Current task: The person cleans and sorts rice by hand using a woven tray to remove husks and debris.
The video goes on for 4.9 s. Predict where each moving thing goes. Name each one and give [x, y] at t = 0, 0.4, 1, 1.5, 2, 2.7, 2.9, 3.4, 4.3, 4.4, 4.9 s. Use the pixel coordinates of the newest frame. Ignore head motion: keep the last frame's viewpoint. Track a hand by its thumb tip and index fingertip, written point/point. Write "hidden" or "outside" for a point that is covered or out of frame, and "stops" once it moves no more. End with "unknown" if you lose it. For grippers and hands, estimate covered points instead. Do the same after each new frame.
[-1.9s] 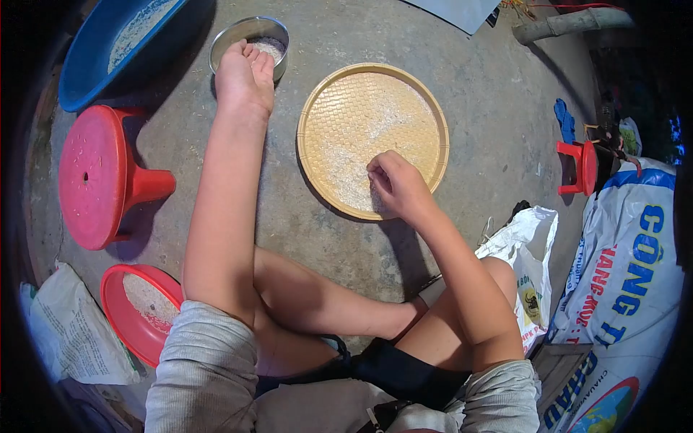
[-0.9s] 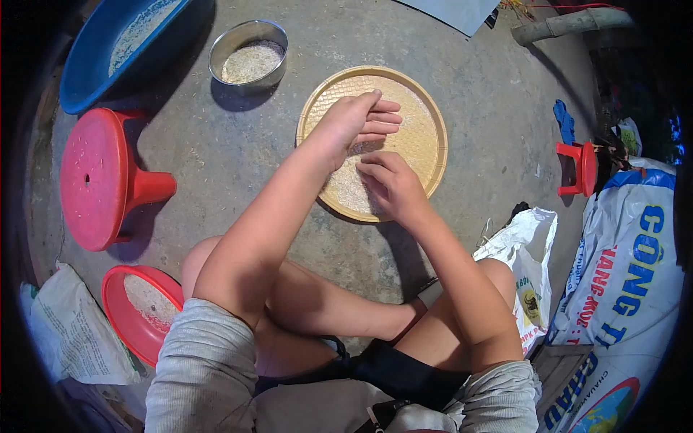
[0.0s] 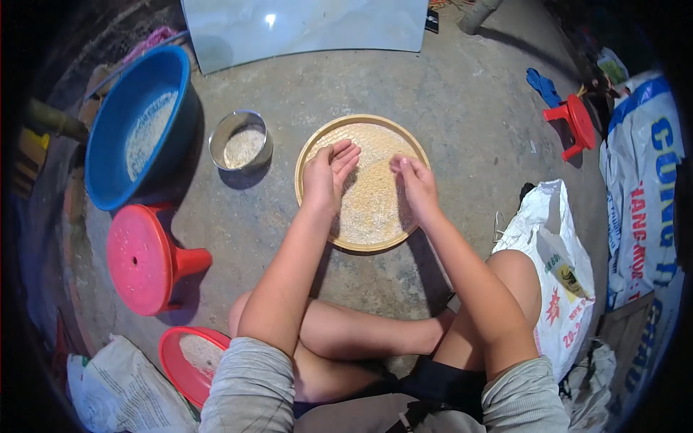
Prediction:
left hand: [329, 146]/[345, 143] [378, 185]/[384, 168] [374, 185]/[377, 175] [372, 198]/[376, 191] [368, 197]/[372, 180] [389, 184]/[390, 171] [380, 194]/[382, 181] [387, 205]/[390, 201] [398, 205]/[397, 201] [390, 195]/[387, 191] [362, 152]/[363, 146]
right hand: [405, 158]/[399, 151] [396, 161]/[376, 149] [427, 166]/[408, 158] [423, 165]/[402, 157] [406, 164]/[383, 157] [401, 167]/[379, 158] [418, 166]/[400, 155] [425, 167]/[406, 156] [436, 167]/[419, 154] [434, 166]/[417, 153] [403, 162]/[383, 152]

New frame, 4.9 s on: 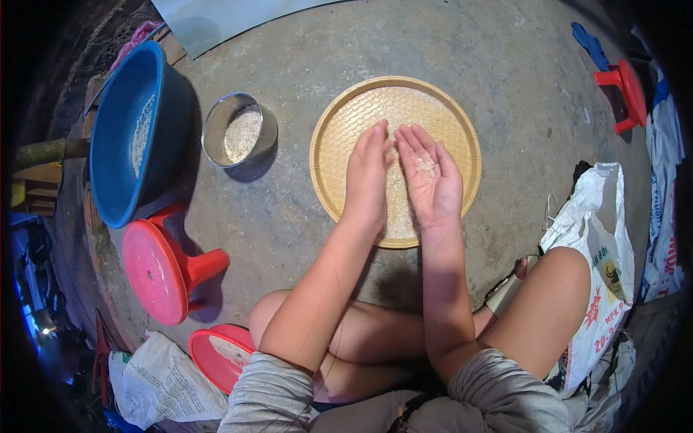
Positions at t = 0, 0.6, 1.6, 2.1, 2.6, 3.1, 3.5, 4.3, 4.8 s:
left hand: [385, 131]/[387, 120] [350, 124]/[374, 111] [352, 122]/[371, 121] [347, 132]/[370, 123] [340, 132]/[363, 122] [340, 133]/[361, 124] [354, 135]/[378, 129] [332, 131]/[356, 120] [362, 134]/[390, 126]
right hand: [441, 140]/[413, 126] [394, 156]/[383, 134] [412, 155]/[413, 138] [400, 151]/[403, 117] [395, 160]/[388, 145] [395, 167]/[384, 156] [412, 156]/[397, 144] [385, 176]/[377, 173] [399, 164]/[382, 153]

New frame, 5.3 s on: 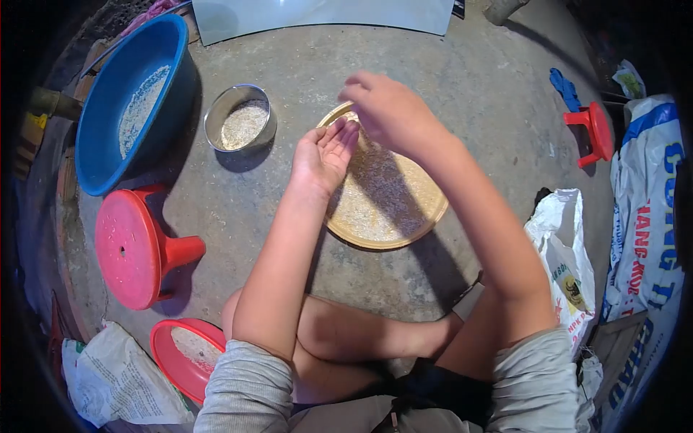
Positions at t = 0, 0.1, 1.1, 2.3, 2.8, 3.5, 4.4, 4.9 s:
round woven tray: [381, 176] [381, 176] [381, 176] [381, 176] [381, 176] [379, 173] [403, 135] [371, 130]
left hand: [322, 127]/[343, 120] [320, 130]/[341, 121] [355, 142]/[374, 141] [363, 147]/[381, 143] [253, 103]/[264, 94] [316, 112]/[317, 108] [332, 117]/[325, 96] [297, 103]/[296, 85]
right hand: [361, 110]/[353, 99] [378, 145]/[370, 131] [407, 158]/[404, 143] [391, 164]/[385, 145] [393, 177]/[386, 153] [443, 141]/[454, 128] [473, 114]/[468, 121] [461, 128]/[441, 129]

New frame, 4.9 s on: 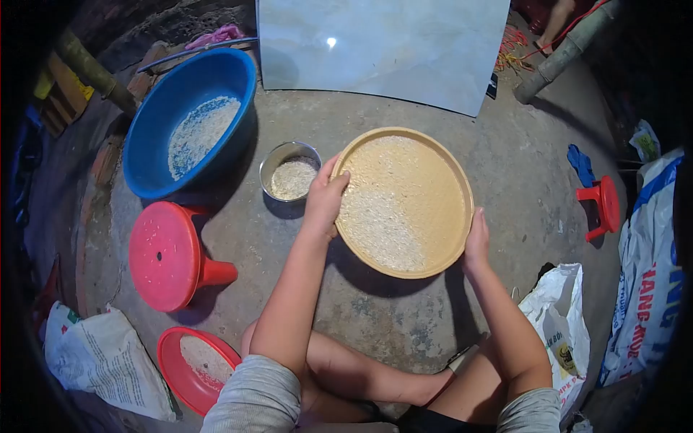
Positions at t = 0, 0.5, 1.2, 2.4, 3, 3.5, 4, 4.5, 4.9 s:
round woven tray: [403, 202] [221, 112] [163, 57] [409, 268] [459, 233] [423, 239] [411, 244] [396, 243] [407, 256]
red plastic basin: [200, 368] [200, 368] [200, 368] [200, 368] [181, 357] [336, 175] [401, 173] [392, 166] [387, 153]
left hand: [347, 174]/[347, 156] [176, 160]/[161, 150] [151, 107]/[149, 57] [175, 384]/[160, 380] [185, 404]/[172, 385] [276, 274]/[246, 239] [342, 201]/[318, 172] [321, 203]/[298, 174] [326, 195]/[320, 178]
right hand: [478, 209]/[462, 208] [414, 251]/[421, 223] [417, 252]/[427, 226] [468, 237]/[458, 228] [505, 227]/[490, 217] [474, 223]/[457, 226] [468, 230]/[447, 234] [446, 239]/[449, 241] [459, 226]/[464, 216]

